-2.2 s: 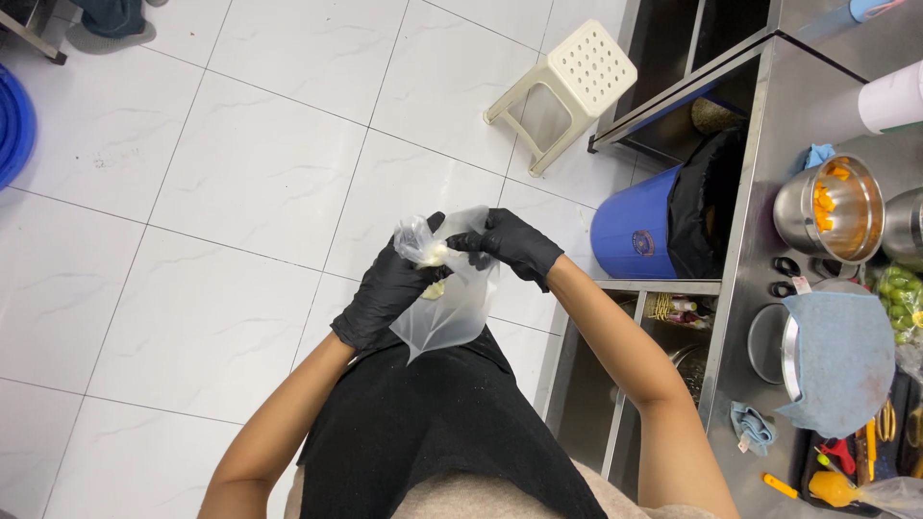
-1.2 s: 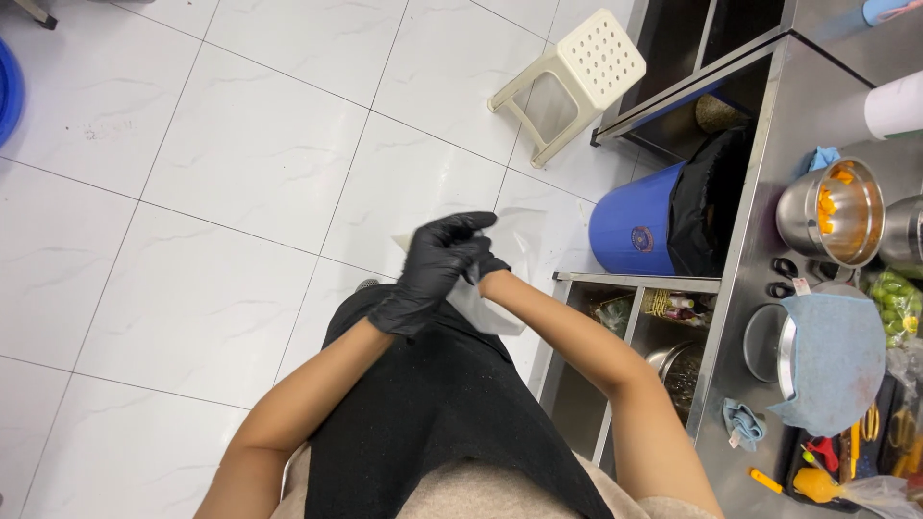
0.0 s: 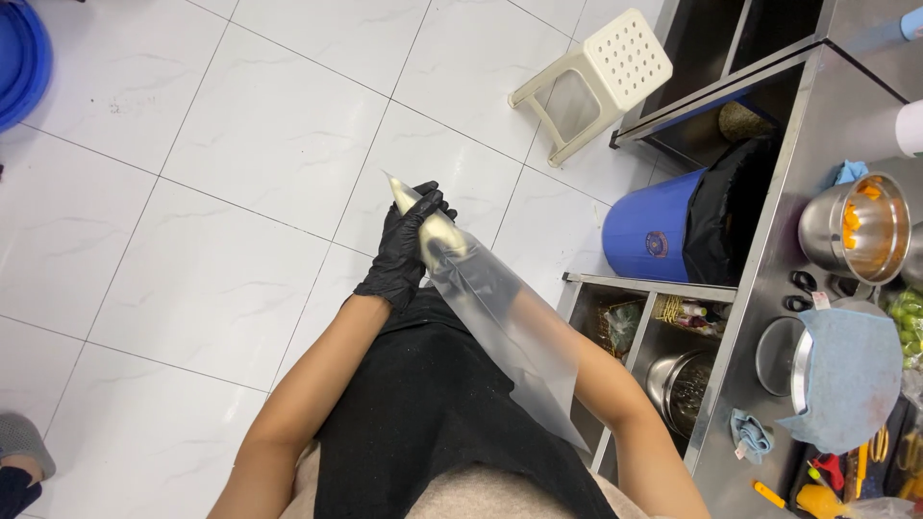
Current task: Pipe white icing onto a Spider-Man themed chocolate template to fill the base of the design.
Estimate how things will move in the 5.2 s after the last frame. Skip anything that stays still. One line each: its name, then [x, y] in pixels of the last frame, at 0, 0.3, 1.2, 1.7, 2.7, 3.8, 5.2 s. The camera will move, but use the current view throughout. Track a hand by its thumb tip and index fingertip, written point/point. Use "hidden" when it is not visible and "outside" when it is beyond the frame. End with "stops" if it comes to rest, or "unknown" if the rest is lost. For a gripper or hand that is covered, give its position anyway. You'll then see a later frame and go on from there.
large clear piping bag: [483, 288] [482, 289] [474, 280] [473, 282] [483, 272] [480, 251] [474, 253]
small piping bag of white icing: [433, 231] [433, 233] [433, 239] [433, 238] [442, 237] [453, 234] [437, 249]
left hand: [436, 202]/[431, 189] [436, 197]/[435, 186] [428, 213]/[439, 212] [407, 203]/[434, 216] [407, 197]/[428, 203] [438, 208]/[440, 211] [411, 217]/[424, 229]
right hand: [427, 239]/[425, 251] [437, 248]/[430, 257] [442, 214]/[422, 220] [415, 239]/[401, 208] [434, 208]/[422, 203] [460, 204]/[460, 229] [441, 269]/[416, 214]

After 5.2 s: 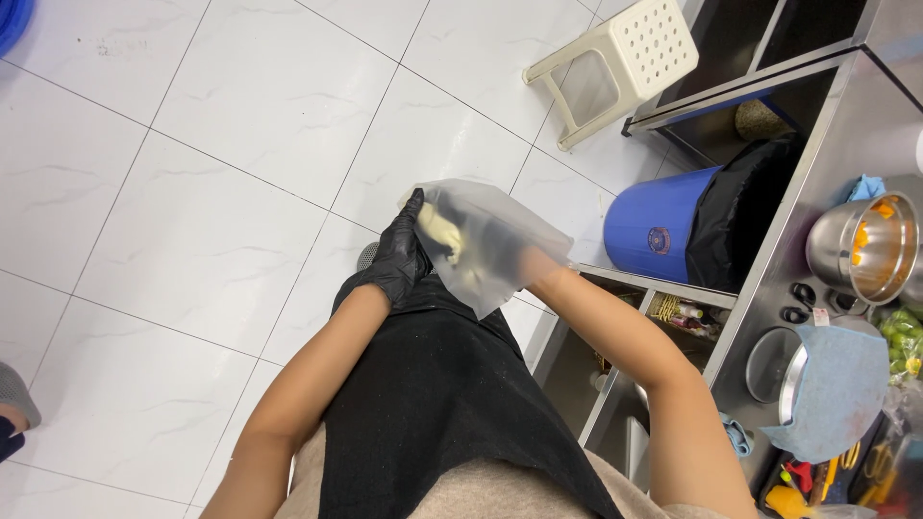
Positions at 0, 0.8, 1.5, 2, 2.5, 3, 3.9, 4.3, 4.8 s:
large clear piping bag: [483, 241] [506, 179] [522, 173] [533, 175] [543, 178] [533, 182] [506, 170] [508, 186] [507, 211]
small piping bag of white icing: [444, 234] [461, 169] [492, 176] [504, 169] [509, 175] [496, 172] [477, 190] hidden hidden
left hand: [418, 197]/[430, 208] [423, 176]/[445, 186] [453, 178]/[471, 181] [488, 184]/[513, 188] [502, 185]/[515, 194] [498, 184]/[512, 195] [463, 158]/[478, 195] [470, 184]/[492, 188] [477, 194]/[493, 204]
right hand: [450, 258]/[428, 198] [473, 166]/[472, 149] [484, 123]/[505, 140] [512, 164]/[509, 147] [508, 141]/[514, 136] [495, 139]/[496, 140] [486, 203]/[482, 186] [472, 235]/[477, 220] [472, 239]/[468, 233]

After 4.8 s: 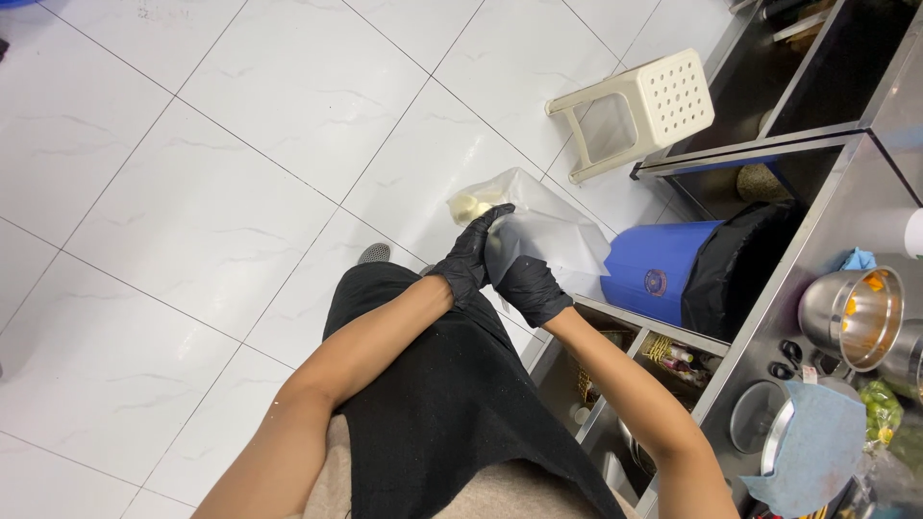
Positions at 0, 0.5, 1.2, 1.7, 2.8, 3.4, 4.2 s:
large clear piping bag: [531, 228] [530, 226] [502, 203] [518, 179] [468, 234] [381, 210] [152, 144]
left hand: [505, 207]/[517, 219] [500, 201]/[512, 216] [470, 184]/[490, 192] [501, 191]/[508, 194] [478, 206]/[489, 205] [408, 176]/[418, 172] [139, 106]/[161, 102]
right hand: [494, 250]/[490, 243] [492, 249]/[492, 239] [483, 241]/[485, 223] [503, 244]/[506, 220] [477, 263]/[480, 270] [399, 240]/[409, 245] [175, 163]/[198, 162]

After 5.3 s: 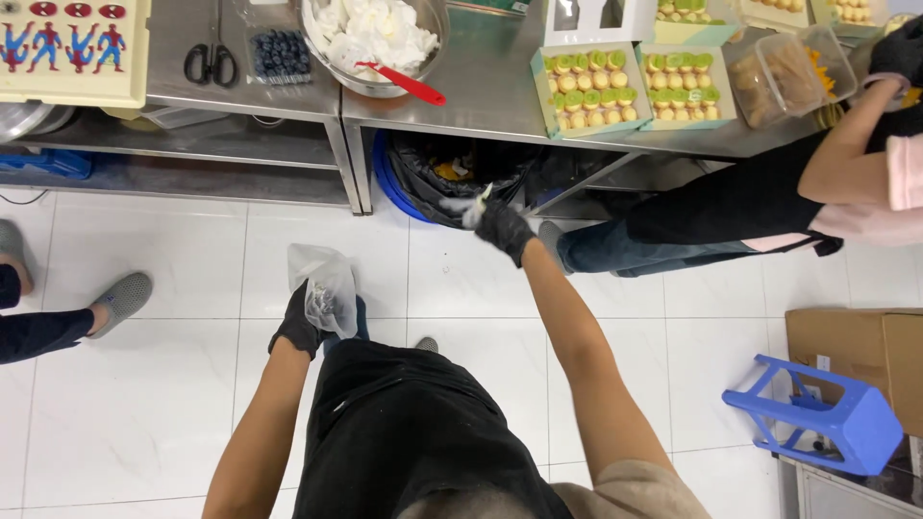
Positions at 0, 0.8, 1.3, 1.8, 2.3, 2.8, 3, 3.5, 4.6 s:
large clear piping bag: [325, 285] [211, 177] outside outside outside outside outside outside outside
left hand: [338, 280]/[347, 282] [193, 203]/[218, 187] outside outside outside outside outside outside outside
right hand: [482, 196]/[461, 200] [196, 103]/[182, 69] outside outside outside outside outside outside outside

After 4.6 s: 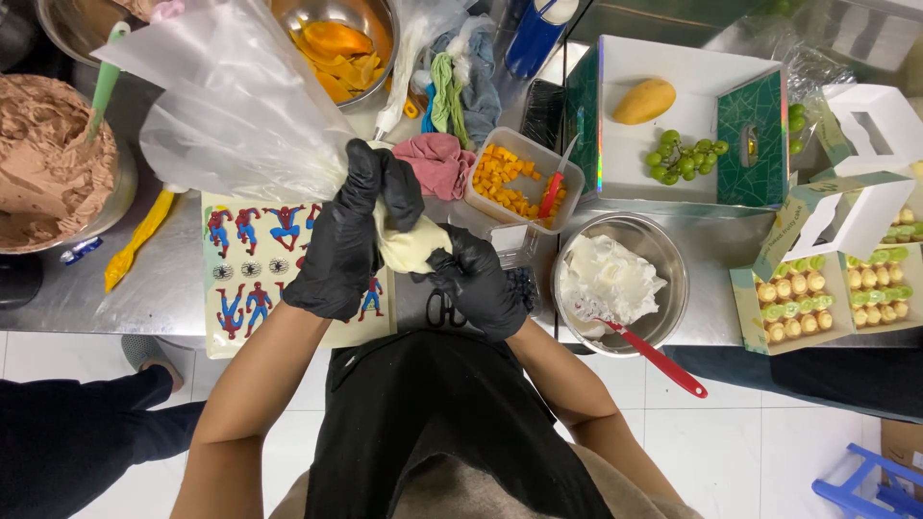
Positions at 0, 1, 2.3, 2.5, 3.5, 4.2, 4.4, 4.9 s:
large clear piping bag: [303, 144] [300, 139] [285, 170] [293, 180] [328, 209] [341, 232] [347, 204] [343, 209]
left hand: [354, 123]/[388, 197] [328, 134]/[363, 202] [260, 130]/[327, 201] [287, 148]/[360, 181] [444, 199]/[482, 221] [440, 211]/[488, 223] [438, 213]/[485, 218] [436, 223]/[485, 200]
right hand: [428, 259]/[418, 234] [430, 267]/[409, 253] [431, 295]/[406, 266] [449, 279]/[437, 259] [463, 294]/[456, 252] [465, 268]/[456, 234] [444, 273]/[446, 241] [449, 287]/[453, 244]

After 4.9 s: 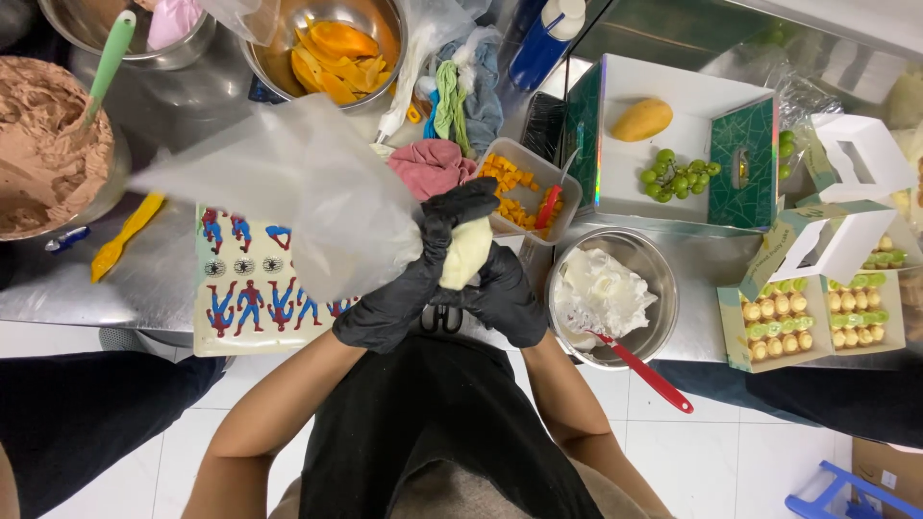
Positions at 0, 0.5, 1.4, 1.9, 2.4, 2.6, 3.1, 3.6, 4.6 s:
large clear piping bag: [346, 209] [346, 247] [376, 208] [358, 215] [361, 244] [368, 223] [325, 169] [374, 174] [351, 187]
left hand: [443, 228]/[489, 206] [444, 234]/[491, 234] [438, 233]/[489, 252] [428, 228]/[479, 230] [433, 258]/[465, 264] [443, 273]/[444, 270] [368, 167]/[390, 236] [405, 184]/[426, 255] [414, 180]/[431, 220]
right hand: [447, 292]/[453, 248] [504, 277]/[489, 238] [439, 322]/[433, 287] [442, 304]/[439, 273] [472, 282]/[459, 250] [453, 322]/[437, 282] [437, 293]/[449, 246] [438, 289]/[425, 260] [430, 270]/[426, 255]

